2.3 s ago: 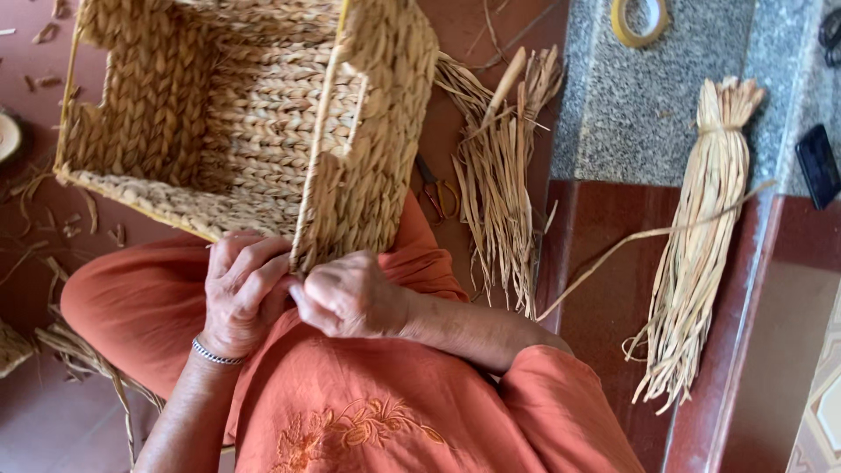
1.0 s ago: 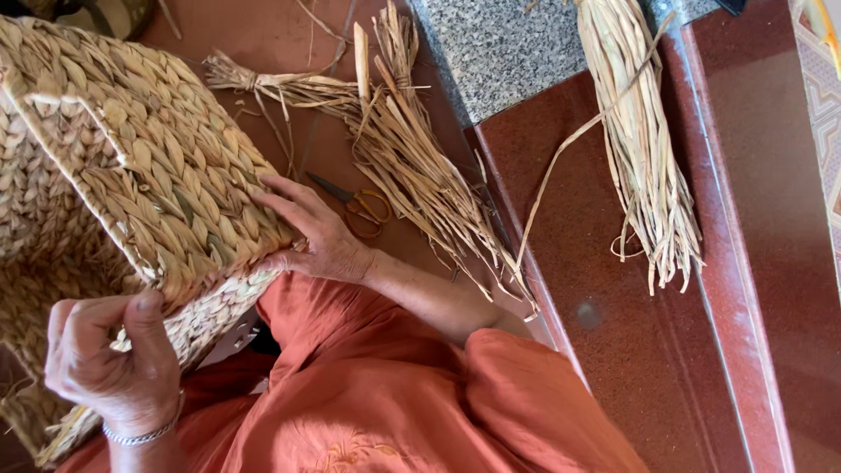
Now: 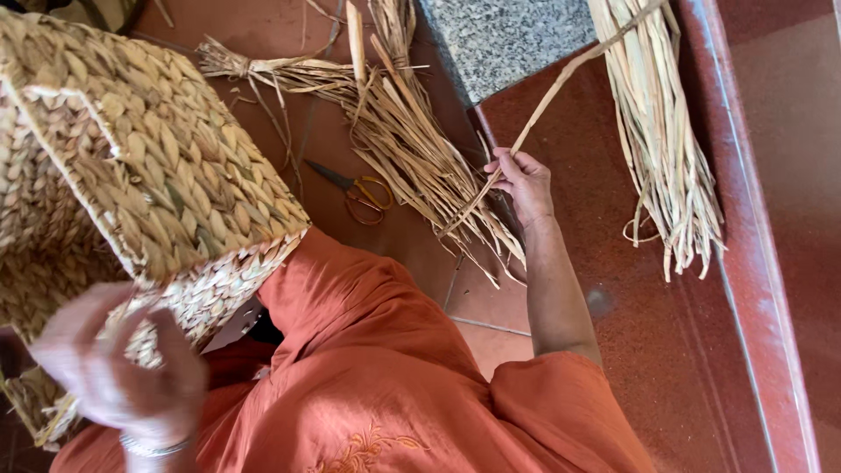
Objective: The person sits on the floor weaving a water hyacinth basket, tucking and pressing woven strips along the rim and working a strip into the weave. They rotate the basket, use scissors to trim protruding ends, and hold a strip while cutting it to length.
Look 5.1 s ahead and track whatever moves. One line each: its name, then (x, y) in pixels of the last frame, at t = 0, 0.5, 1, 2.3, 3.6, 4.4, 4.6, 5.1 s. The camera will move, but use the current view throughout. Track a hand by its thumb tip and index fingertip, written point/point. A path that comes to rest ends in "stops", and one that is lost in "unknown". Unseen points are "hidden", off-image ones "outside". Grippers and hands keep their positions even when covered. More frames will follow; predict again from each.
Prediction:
thin dried hyacinth strip: (539, 112) (312, 211) (316, 157) (310, 142) stops
wide flat hyacinth strip: hidden hidden hidden (360, 160) (148, 421) (224, 354) (240, 344) (265, 400)
left hand: (164, 305)/(158, 303) (338, 213)/(348, 198) (388, 198)/(376, 180) (357, 217)/(357, 189) outside (180, 410)/(178, 402) (179, 415)/(182, 397) (164, 409)/(185, 388)
right hand: (497, 145)/(488, 142) (401, 281)/(393, 277) (451, 148)/(460, 130) (420, 180)/(413, 171) (359, 219)/(355, 216) (268, 355)/(257, 359) (263, 318)/(264, 334) (312, 215)/(308, 210)

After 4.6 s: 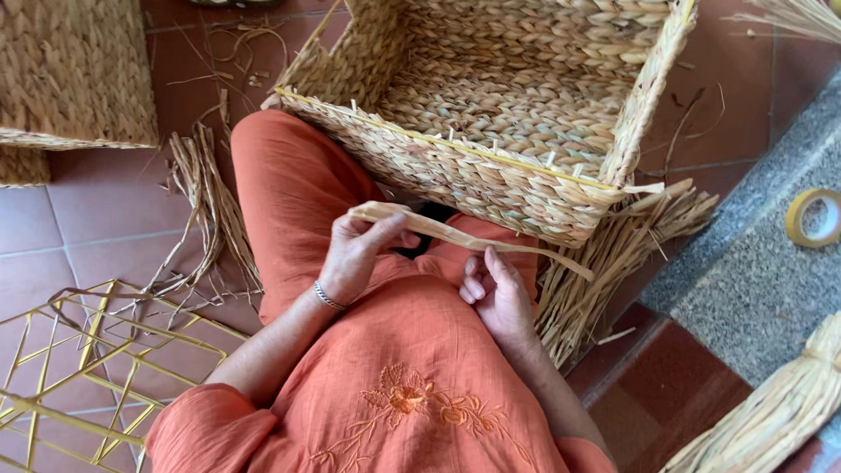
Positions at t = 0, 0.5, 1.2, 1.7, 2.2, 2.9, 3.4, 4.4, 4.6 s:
wide flat hyacinth strip: (476, 243) (429, 285) (531, 322) (503, 260) (381, 255) (376, 254) (385, 213) (438, 247) (427, 253)
orange-handled scissors: (543, 241) (543, 241) (543, 241) (544, 242) (598, 282) (548, 351) (560, 338) (563, 357) (560, 350)
left hand: (396, 219)/(404, 212) (392, 202)/(408, 209) (507, 290)/(518, 295) (482, 246)/(490, 240) (230, 158)/(212, 126) (257, 153)/(229, 120) (265, 131)/(240, 98) (605, 306)/(603, 297) (595, 303)/(596, 297)
right hand: (497, 250)/(480, 255) (615, 260)/(611, 252) (530, 215)/(546, 195) (560, 229)/(581, 224) (617, 257)/(633, 256) (587, 361)/(560, 324) (584, 337)/(571, 312) (603, 401)/(586, 328) (600, 395)/(584, 318)

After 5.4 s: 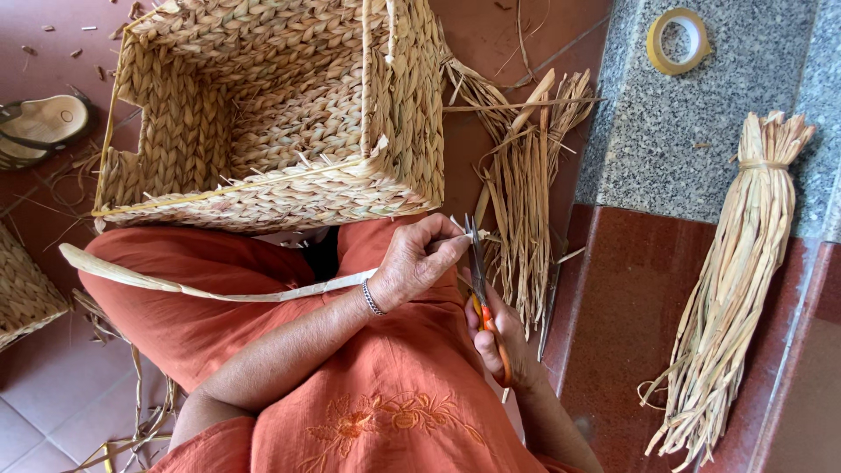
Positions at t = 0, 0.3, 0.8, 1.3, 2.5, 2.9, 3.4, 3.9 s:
wide flat hyacinth strip: (273, 297) (274, 296) (271, 300) (275, 274) (113, 296) (106, 306) (103, 313) (148, 306)
orange-handled scissors: (482, 302) (478, 303) (517, 269) (513, 254) (189, 315) (185, 328) (201, 325) (208, 332)
left hand: (463, 242)/(458, 244) (461, 242)/(457, 244) (472, 278)/(474, 266) (298, 281)/(292, 282) (88, 304)/(98, 290) (82, 311)/(91, 299) (80, 320)/(91, 305) (135, 312)/(147, 308)
right hand: (484, 339)/(471, 272) (470, 326)/(471, 271) (489, 285)/(498, 250) (480, 270)/(495, 237) (203, 357)/(161, 277) (198, 368)/(149, 287) (213, 350)/(158, 297) (210, 364)/(163, 293)

